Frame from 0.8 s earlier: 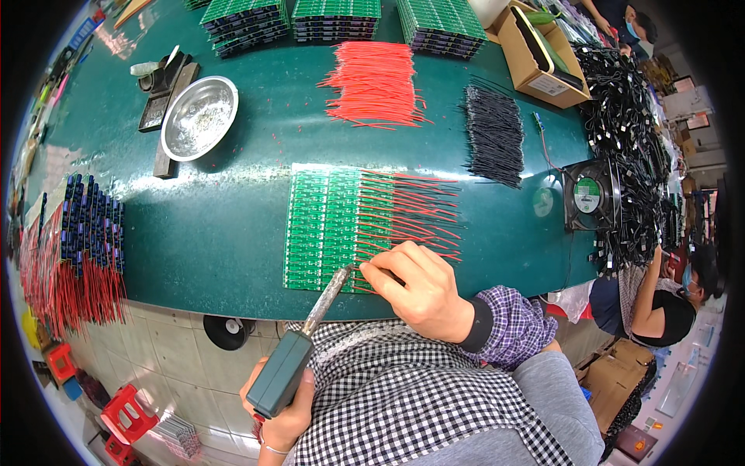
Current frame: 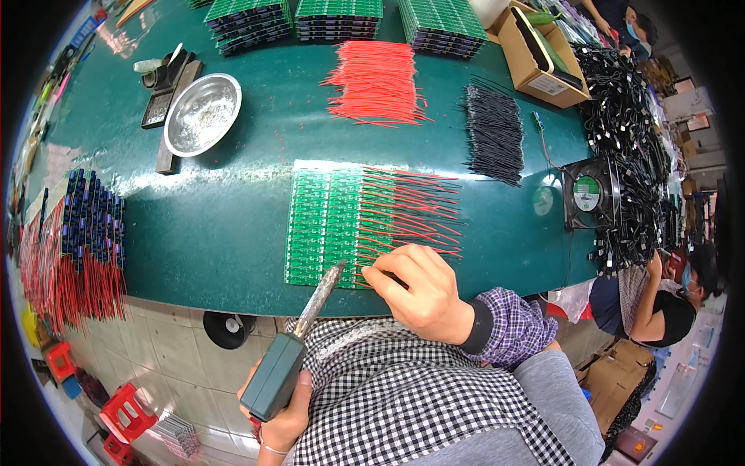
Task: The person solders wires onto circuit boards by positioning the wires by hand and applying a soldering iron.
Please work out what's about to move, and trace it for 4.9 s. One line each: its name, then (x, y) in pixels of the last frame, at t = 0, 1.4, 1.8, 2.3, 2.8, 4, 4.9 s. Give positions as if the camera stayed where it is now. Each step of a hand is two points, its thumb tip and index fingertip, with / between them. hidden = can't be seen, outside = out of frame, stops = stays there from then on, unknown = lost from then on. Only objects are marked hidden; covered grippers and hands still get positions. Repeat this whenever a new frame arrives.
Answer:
dark green soldering gun: (281, 366) (219, 343) (159, 185) (170, 287) (182, 316) (290, 370) (283, 376)
short red wire: (363, 284) (362, 285) (366, 284) (398, 293) (398, 293) hidden hidden
short black wire: hidden hidden hidden hidden hidden (390, 283) (366, 285)
left hand: (302, 375)/(288, 365) (247, 342)/(208, 321) (181, 212)/(166, 212) (206, 296)/(182, 281) (221, 321)/(191, 305) (309, 382)/(297, 374) (305, 383)/(292, 373)
right hand: (379, 284)/(371, 271) (377, 285)/(369, 272) (380, 287)/(370, 274) (489, 161)/(490, 153) (498, 155)/(499, 151) (379, 291)/(366, 280) (377, 291)/(367, 282)

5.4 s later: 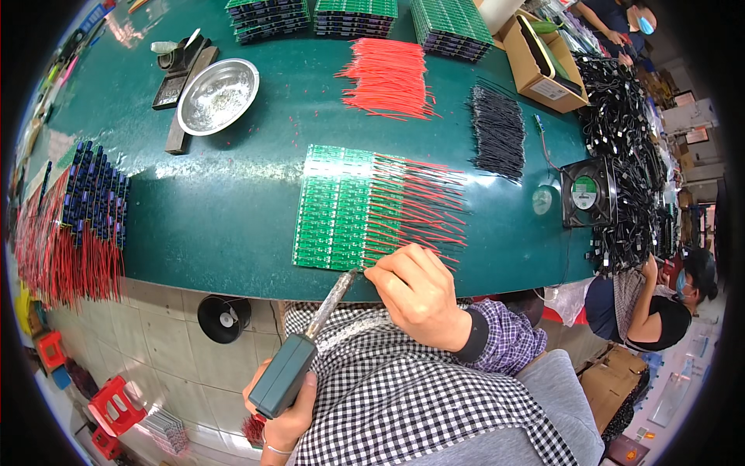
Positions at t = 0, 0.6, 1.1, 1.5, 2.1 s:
dark green soldering gun: (289, 365) (277, 370) (200, 328) (160, 215) (186, 160)
left hand: (308, 377)/(295, 368) (305, 382)/(289, 369) (227, 326)/(194, 309) (189, 217)/(174, 208) (207, 211)/(187, 213)
right hand: (381, 281)/(374, 273) (380, 283)/(375, 273) (389, 271)/(384, 259) (367, 135)/(371, 126) (362, 122)/(363, 114)

